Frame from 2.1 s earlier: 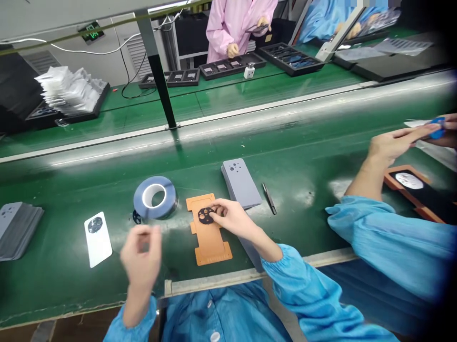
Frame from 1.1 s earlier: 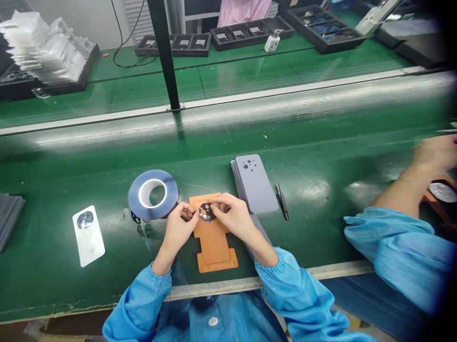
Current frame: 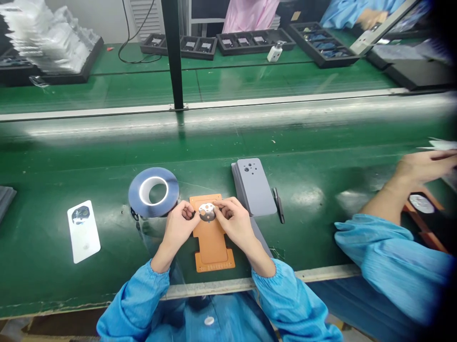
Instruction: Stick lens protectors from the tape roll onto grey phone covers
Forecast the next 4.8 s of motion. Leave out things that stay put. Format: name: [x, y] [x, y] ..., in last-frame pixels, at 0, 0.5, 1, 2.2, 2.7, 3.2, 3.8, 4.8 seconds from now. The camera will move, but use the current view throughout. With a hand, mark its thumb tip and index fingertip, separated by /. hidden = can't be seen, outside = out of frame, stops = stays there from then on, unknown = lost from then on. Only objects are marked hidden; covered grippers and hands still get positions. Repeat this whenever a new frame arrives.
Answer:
grey and white phone cover: [260, 239] [253, 249] [259, 275] [205, 252] [207, 238] [210, 232] [209, 230] [198, 235]
round black lens protector: [207, 212] [203, 217] [203, 217] [203, 217] hidden hidden hidden [194, 213]
left hand: [199, 214]/[193, 214] [194, 218]/[193, 215] [192, 259]/[196, 260] [205, 262]/[218, 267] [200, 249]/[192, 228] [204, 268]/[213, 250] [204, 268]/[213, 252] [179, 228]/[190, 222]
right hand: [216, 208]/[211, 205] [249, 239]/[260, 230] [256, 254]/[259, 225] [212, 225]/[206, 210] [214, 223]/[207, 201] [221, 218]/[209, 202] [197, 236]/[196, 213] [210, 249]/[204, 230]

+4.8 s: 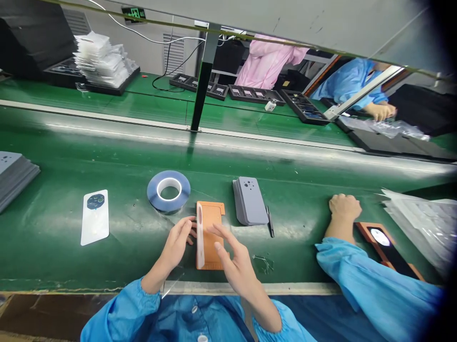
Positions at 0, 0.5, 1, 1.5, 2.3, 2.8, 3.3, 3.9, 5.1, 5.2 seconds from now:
grey and white phone cover: [201, 236] [211, 205] [212, 158] [223, 158] stops
round black lens protector: [200, 215] [209, 188] [211, 150] [222, 151] stops
round black lens protector: hidden hidden hidden hidden [174, 240] [179, 238] [208, 219] [211, 215] stops
blue tape roll: [169, 191] [169, 191] [169, 191] [169, 191] [168, 183] stops
left hand: [192, 221]/[198, 220] [196, 216]/[196, 208] [197, 223]/[201, 218] [153, 220]/[132, 206] [170, 247]/[172, 237] [173, 245]/[179, 233] [171, 243]/[166, 223] [203, 217]/[200, 218] stops
right hand: [217, 241]/[212, 226] [216, 209]/[215, 196] [207, 163]/[208, 159] [177, 224]/[173, 223] [174, 235]/[168, 230] [175, 232]/[178, 230] [214, 223]/[211, 210] [217, 221]/[218, 208] [221, 217]/[222, 209] [220, 216]/[222, 209]

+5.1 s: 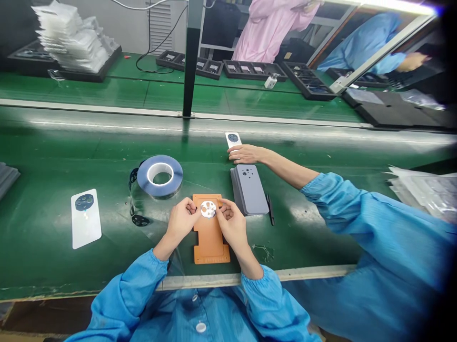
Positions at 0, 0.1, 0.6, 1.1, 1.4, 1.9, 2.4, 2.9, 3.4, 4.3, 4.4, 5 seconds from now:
grey and white phone cover: [252, 189] [252, 189] [252, 189] [256, 187] [246, 206] [213, 230] [209, 228] [210, 228] [191, 230] [208, 147] [209, 146] [227, 145]
round black lens protector: [208, 209] [208, 209] [208, 210] [208, 210] [208, 210] hidden hidden hidden [193, 211] [206, 139] [206, 138] [225, 137]
round black lens protector: [140, 220] [140, 220] [140, 220] [140, 220] [140, 220] [140, 220] [140, 220] [140, 220] [140, 220] [140, 220] [140, 220] [133, 229]
left hand: [199, 211]/[195, 212] [199, 210]/[195, 212] [196, 211]/[194, 212] [196, 209]/[194, 212] [199, 207]/[193, 205] [207, 227]/[193, 194] [204, 225]/[195, 195] [205, 225]/[195, 196] [196, 205]/[195, 212] [186, 198]/[188, 205] [185, 199]/[187, 207] [133, 232]/[116, 220]
right hand: [218, 209]/[219, 201] [217, 209]/[219, 201] [253, 192]/[251, 183] [253, 175]/[256, 161] [251, 190]/[250, 170] [216, 213]/[210, 203] [206, 229]/[199, 210] [215, 230]/[214, 212] [212, 237]/[208, 219] [214, 144]/[217, 141] [215, 147]/[217, 143] [183, 219]/[178, 216]

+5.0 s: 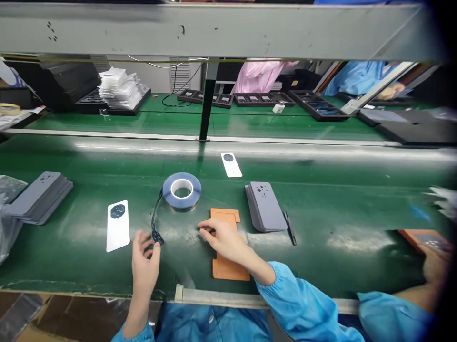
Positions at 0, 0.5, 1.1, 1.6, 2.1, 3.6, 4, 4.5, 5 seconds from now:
grey and white phone cover: [268, 205] [268, 205] [268, 205] [268, 205] [268, 205] [268, 205] [269, 204] [239, 238] [230, 244]
round black lens protector: [157, 237] [191, 239] [218, 230] [225, 223] [226, 224] [226, 225] [226, 225] [226, 225] hidden
left hand: [158, 240]/[143, 228] [186, 244]/[187, 237] [193, 243]/[191, 234] [217, 221]/[213, 221] [217, 223]/[212, 223] [216, 226]/[211, 225] [213, 225]/[211, 225] [213, 215]/[213, 210] [224, 238]/[212, 209]
right hand: [203, 231]/[197, 228] [191, 234]/[184, 227] [224, 223]/[222, 229] [232, 222]/[231, 223] [232, 222]/[231, 224] [264, 196]/[261, 187] [262, 190]/[258, 180] [241, 217]/[236, 211] [236, 228]/[227, 215]

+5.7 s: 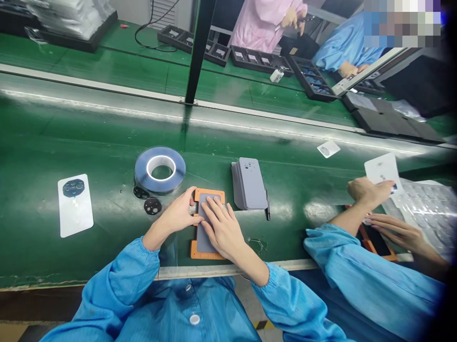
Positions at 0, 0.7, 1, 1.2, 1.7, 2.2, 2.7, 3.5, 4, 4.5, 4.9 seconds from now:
grey and white phone cover: [209, 223] [212, 225] [192, 224] [198, 222] [212, 136] [230, 135] stops
round black lens protector: hidden hidden [196, 204] [197, 201] [212, 124] [227, 126] stops
round black lens protector: [152, 206] [152, 206] [152, 206] [152, 206] [152, 206] [152, 206] [157, 209] [164, 214] [170, 222] [208, 205] [209, 206]
blue tape roll: [160, 169] [160, 169] [160, 169] [160, 169] [160, 169] [160, 169] [159, 169] [161, 157] stops
left hand: [200, 218]/[198, 189] [206, 206]/[194, 199] [200, 195]/[196, 201] [199, 194]/[196, 196] [189, 192]/[190, 197] [145, 174]/[123, 161] [146, 191]/[141, 185] [161, 203]/[159, 197] [158, 205]/[150, 195] [198, 201]/[198, 198] [200, 203]/[198, 203]
right hand: [203, 222]/[199, 205] [222, 230]/[220, 215] [215, 233]/[211, 215] [208, 229]/[206, 209] [220, 139]/[222, 130] [211, 164]/[210, 160] [175, 203]/[165, 193] [172, 212]/[169, 206] [184, 222]/[185, 224] [214, 205]/[212, 199] [216, 201]/[209, 197]

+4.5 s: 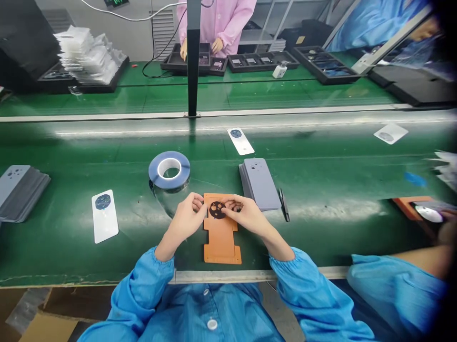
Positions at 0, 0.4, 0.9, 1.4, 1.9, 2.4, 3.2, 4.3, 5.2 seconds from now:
grey and white phone cover: [262, 183] [262, 183] [262, 183] [262, 183] [262, 183] [262, 183] [262, 183] [219, 227] [218, 227]
left hand: [205, 206]/[204, 203] [208, 208]/[206, 208] [209, 209]/[206, 208] [209, 210]/[206, 209] [208, 210]/[206, 209] [203, 210]/[204, 202] [204, 205]/[205, 194] [213, 217]/[205, 194] [208, 206]/[204, 194]
right hand: [221, 209]/[220, 203] [224, 205]/[217, 201] [225, 204]/[218, 201] [231, 205]/[227, 201] [234, 213]/[227, 205] [254, 170]/[251, 156] [254, 171]/[254, 158] [221, 213]/[213, 199] [226, 230]/[223, 216]

